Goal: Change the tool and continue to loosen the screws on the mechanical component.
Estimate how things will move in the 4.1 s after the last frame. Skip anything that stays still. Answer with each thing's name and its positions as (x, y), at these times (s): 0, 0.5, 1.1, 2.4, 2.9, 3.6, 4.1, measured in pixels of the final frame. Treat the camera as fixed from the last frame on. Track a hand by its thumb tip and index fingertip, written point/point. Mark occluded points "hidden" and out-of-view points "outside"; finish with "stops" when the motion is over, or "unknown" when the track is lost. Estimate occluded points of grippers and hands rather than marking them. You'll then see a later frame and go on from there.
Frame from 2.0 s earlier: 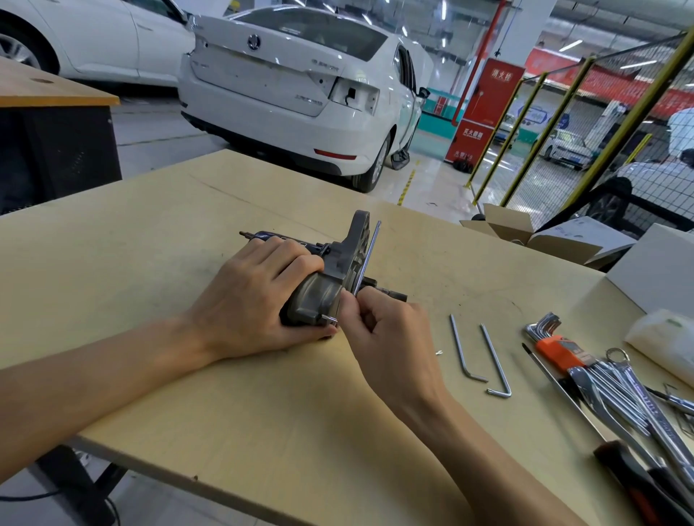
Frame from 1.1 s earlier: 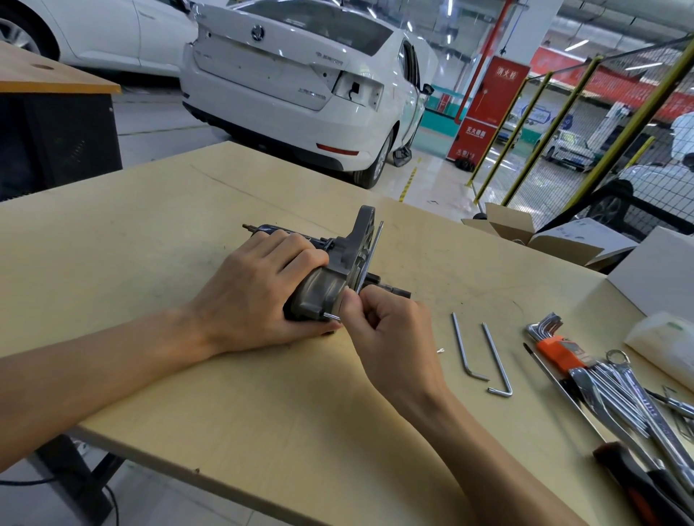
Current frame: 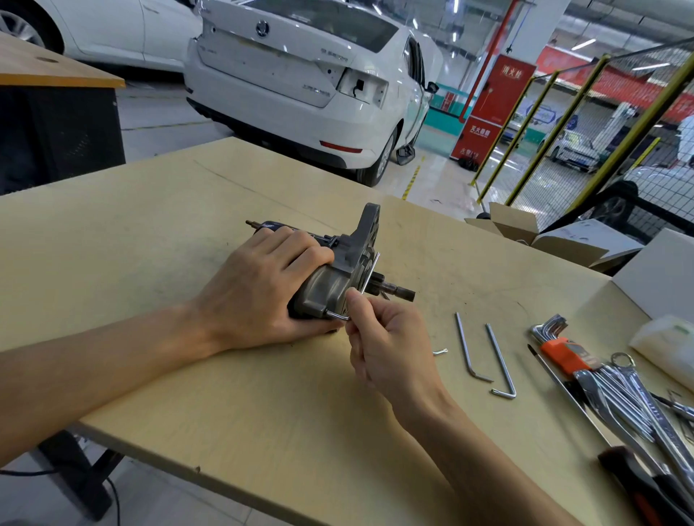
silver L-shaped hex key: (365, 282) (361, 276) (357, 282) (377, 323) (375, 323) (407, 307) (409, 302)
left hand: (341, 313)/(320, 256) (347, 309)/(323, 256) (339, 300)/(330, 258) (343, 306)/(327, 255) (345, 310)/(333, 257) (399, 304)/(392, 294) (385, 298)/(371, 293)
right hand: (351, 292)/(351, 341) (346, 286)/(344, 335) (341, 297)/(349, 331) (405, 326)/(406, 348) (401, 330)/(406, 351) (417, 306)/(425, 308) (419, 283)/(429, 374)

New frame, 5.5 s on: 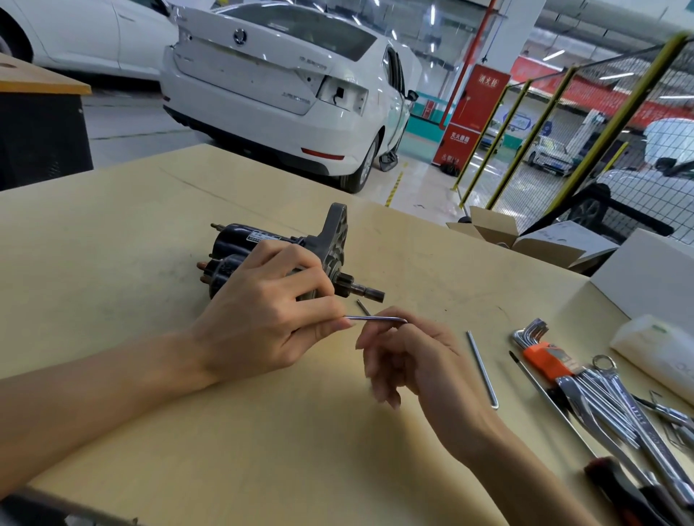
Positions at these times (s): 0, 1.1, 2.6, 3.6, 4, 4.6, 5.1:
silver L-shaped hex key: (369, 318) (360, 325) (365, 334) (370, 327) (367, 336) (360, 333) (368, 325)
left hand: (349, 307)/(333, 306) (349, 316)/(328, 315) (346, 322)/(325, 318) (348, 315)/(322, 314) (347, 323)/(321, 319) (345, 320)/(319, 317) (345, 315)/(317, 314)
right hand: (386, 345)/(361, 360) (377, 316)/(389, 365) (385, 341)/(354, 359) (383, 302)/(409, 376) (366, 314)/(382, 373) (365, 318)/(373, 368) (385, 346)/(360, 368)

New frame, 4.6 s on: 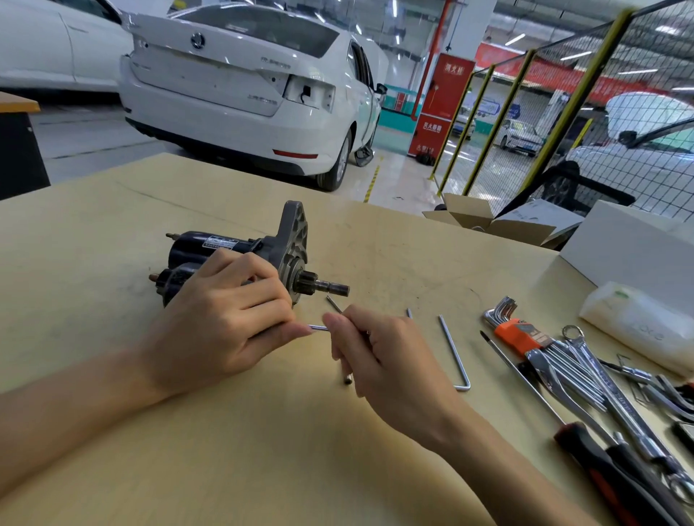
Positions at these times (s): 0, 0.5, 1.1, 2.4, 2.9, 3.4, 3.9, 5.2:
silver L-shaped hex key: (321, 328) (327, 319) (326, 323) (325, 324) (328, 327) (326, 322) (331, 323) (329, 311)
right hand: (323, 313)/(338, 361) (346, 338)/(323, 363) (353, 327)/(320, 341) (335, 308)/(353, 365) (348, 304)/(346, 368) (352, 339)/(325, 358) (347, 323)/(322, 332) (349, 295)/(346, 362)

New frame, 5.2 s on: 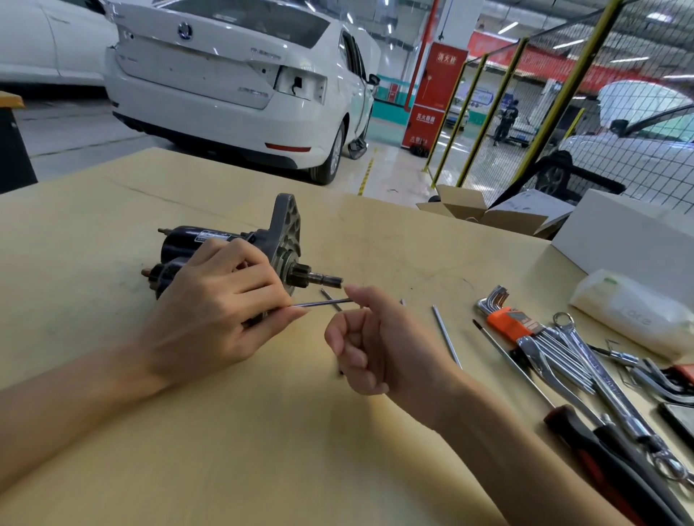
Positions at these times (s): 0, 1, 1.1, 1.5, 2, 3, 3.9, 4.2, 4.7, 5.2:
silver L-shaped hex key: (323, 303) (323, 316) (323, 319) (320, 314) (327, 308) (319, 312) (321, 310) (321, 312) (325, 318) (321, 306)
left hand: (301, 298)/(279, 300) (301, 308)/(282, 307) (301, 309)/(282, 308) (302, 313)/(278, 309) (302, 303)/(278, 306) (300, 309)/(280, 309) (302, 306)/(277, 307) (301, 307)/(278, 308) (305, 312)/(278, 310) (301, 304)/(278, 306)
right hand: (343, 287)/(341, 352) (338, 295)/(367, 344) (334, 297)/(362, 348) (335, 290)/(346, 335) (360, 282)/(382, 327) (364, 312)/(328, 322) (352, 321)/(334, 350) (359, 320)/(328, 339) (348, 276)/(338, 335) (360, 319)/(325, 333)

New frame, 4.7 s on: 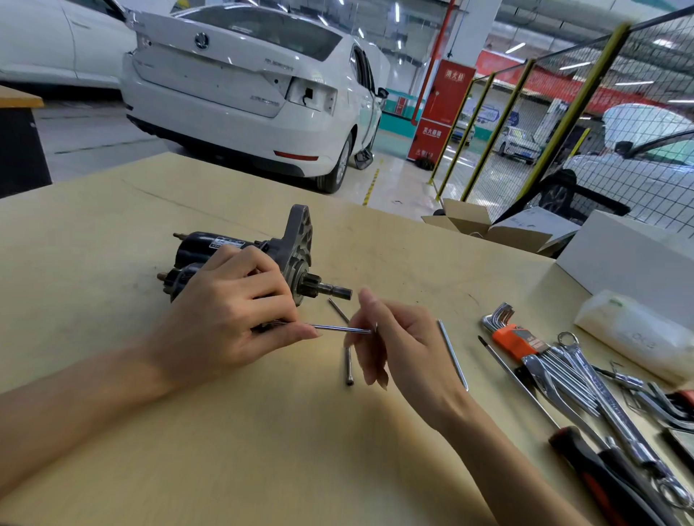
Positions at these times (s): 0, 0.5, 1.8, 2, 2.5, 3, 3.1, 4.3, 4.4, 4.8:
silver L-shaped hex key: (335, 329) (331, 317) (328, 315) (327, 316) (333, 319) (332, 326) (331, 325) (335, 331) (337, 331) (335, 325)
left hand: (315, 322)/(288, 318) (311, 314)/(288, 314) (310, 312)/(286, 314) (310, 314)/(288, 312) (312, 314)/(282, 318) (312, 319)/(283, 319) (312, 319)/(283, 318) (312, 321)/(279, 322) (313, 322)/(281, 322) (310, 308)/(276, 318)
right hand: (359, 289)/(347, 346) (369, 331)/(335, 344) (368, 329)/(335, 342) (367, 328)/(333, 337) (364, 323)/(331, 324) (373, 287)/(347, 318) (363, 293)/(349, 344) (362, 340)/(329, 348) (363, 340)/(329, 349) (367, 330)/(333, 331)

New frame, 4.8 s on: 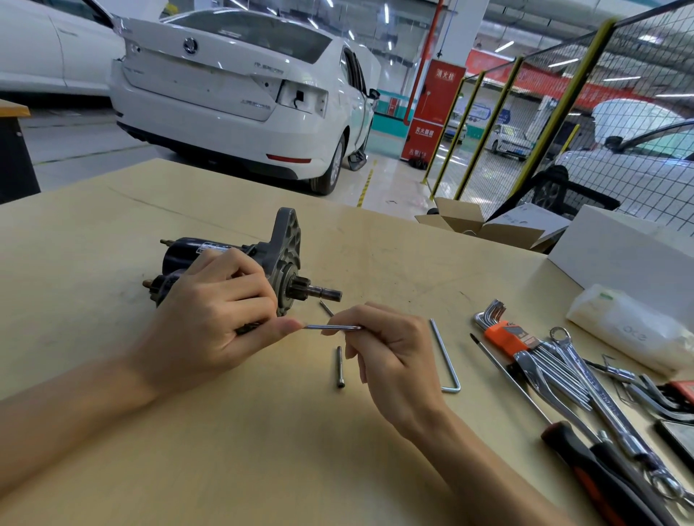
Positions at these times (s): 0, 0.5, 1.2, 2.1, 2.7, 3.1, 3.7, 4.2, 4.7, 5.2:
left hand: (298, 311)/(265, 321) (302, 323)/(265, 325) (303, 324)/(261, 325) (300, 320)/(271, 324) (306, 331)/(268, 329) (303, 323)/(271, 325) stops
right hand: (357, 331)/(322, 333) (359, 291)/(343, 338) (338, 316)/(336, 367) (351, 341)/(317, 348) (346, 293)/(331, 339) (342, 316)/(341, 361) (356, 332)/(320, 336) (350, 331)/(317, 337) (349, 330)/(315, 338) (346, 316)/(319, 316)

